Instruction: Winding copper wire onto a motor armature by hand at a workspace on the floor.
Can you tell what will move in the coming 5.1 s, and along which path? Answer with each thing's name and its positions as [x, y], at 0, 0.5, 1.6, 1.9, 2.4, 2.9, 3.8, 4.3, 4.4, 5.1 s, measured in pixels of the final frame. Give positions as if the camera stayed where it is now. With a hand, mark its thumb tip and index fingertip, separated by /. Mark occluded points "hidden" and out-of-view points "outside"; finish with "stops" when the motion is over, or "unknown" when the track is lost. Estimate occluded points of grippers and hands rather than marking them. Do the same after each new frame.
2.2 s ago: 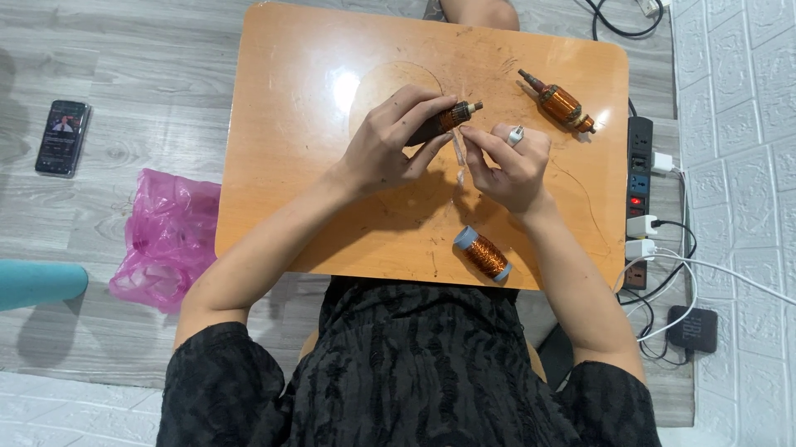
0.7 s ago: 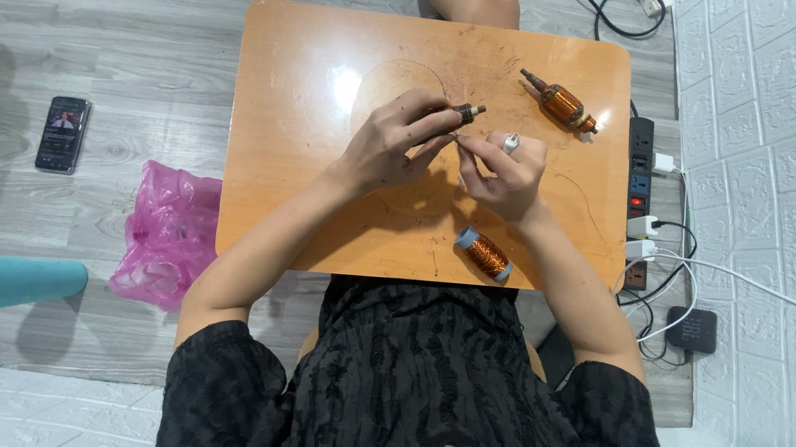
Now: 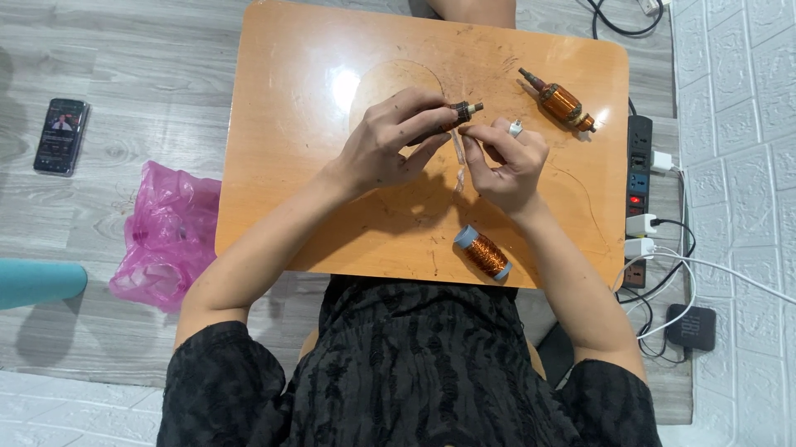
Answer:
copper-wound motor armature: [437, 123] [436, 128] [430, 128] [429, 129] [423, 130] [418, 142] [420, 123] [426, 117] [429, 116] [424, 126]
thin copper wire strand: [459, 129] [468, 134] [465, 131] [462, 134] [456, 143] [447, 157] [454, 135] [458, 121] [459, 120] [450, 136]
left hand: [444, 130]/[454, 121] [445, 139]/[457, 131] [450, 125]/[448, 126] [443, 124]/[448, 126] [431, 117]/[441, 136] [425, 115]/[431, 153] [437, 118]/[440, 131] [442, 118]/[448, 119] [443, 119]/[449, 115] [439, 140]/[440, 116]
right hand: [464, 131]/[462, 134] [462, 130]/[467, 137] [463, 129]/[466, 131] [463, 133]/[467, 135] [458, 144]/[458, 146] [450, 166]/[453, 163] [461, 137]/[456, 135] [466, 126]/[463, 121] [466, 125]/[463, 121] [452, 138]/[453, 135]

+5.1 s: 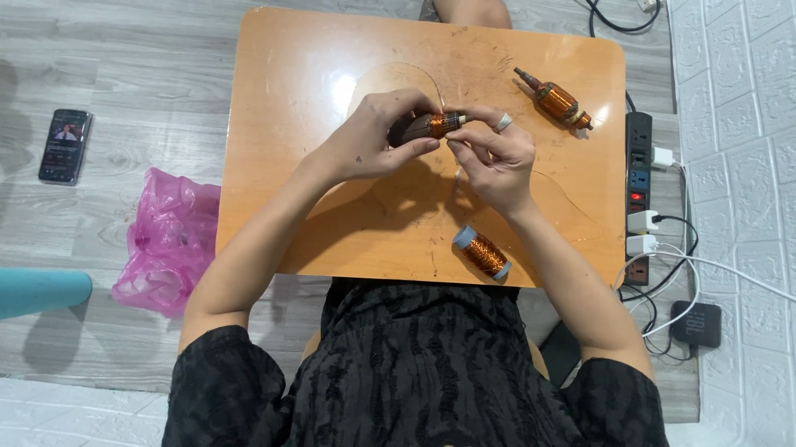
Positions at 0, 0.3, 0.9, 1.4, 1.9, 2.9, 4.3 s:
copper-wound motor armature: [420, 127] [423, 127] [424, 120] [422, 120] [417, 131] [427, 146] [418, 139]
left hand: [436, 141]/[437, 117] [433, 137]/[432, 114] [427, 119]/[439, 101] [424, 107]/[436, 101] [432, 123]/[431, 119] [434, 139]/[439, 134] [429, 132]/[432, 128]
right hand: [449, 139]/[449, 136] [449, 146]/[445, 140] [456, 141]/[454, 140] [438, 137]/[438, 130] [449, 143]/[444, 142] [464, 134]/[465, 138] [437, 152]/[452, 141]

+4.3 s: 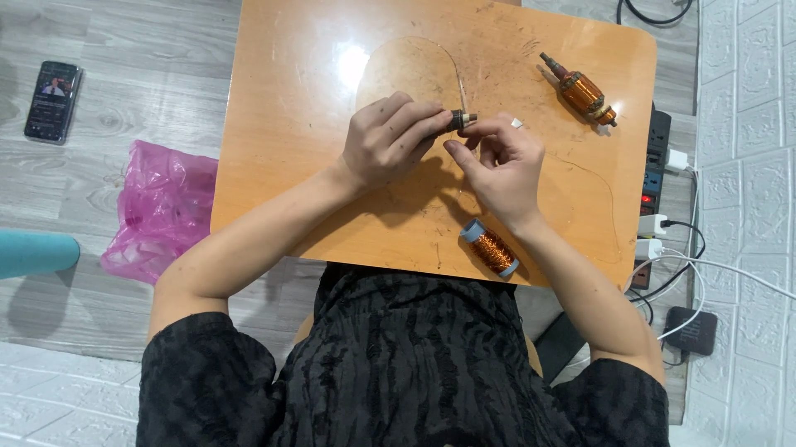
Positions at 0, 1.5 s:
thin copper wire strand: [458, 135] [451, 161]
left hand: [443, 119]/[446, 115] [427, 116]/[429, 129]
right hand: [448, 140]/[465, 129] [448, 166]/[452, 171]

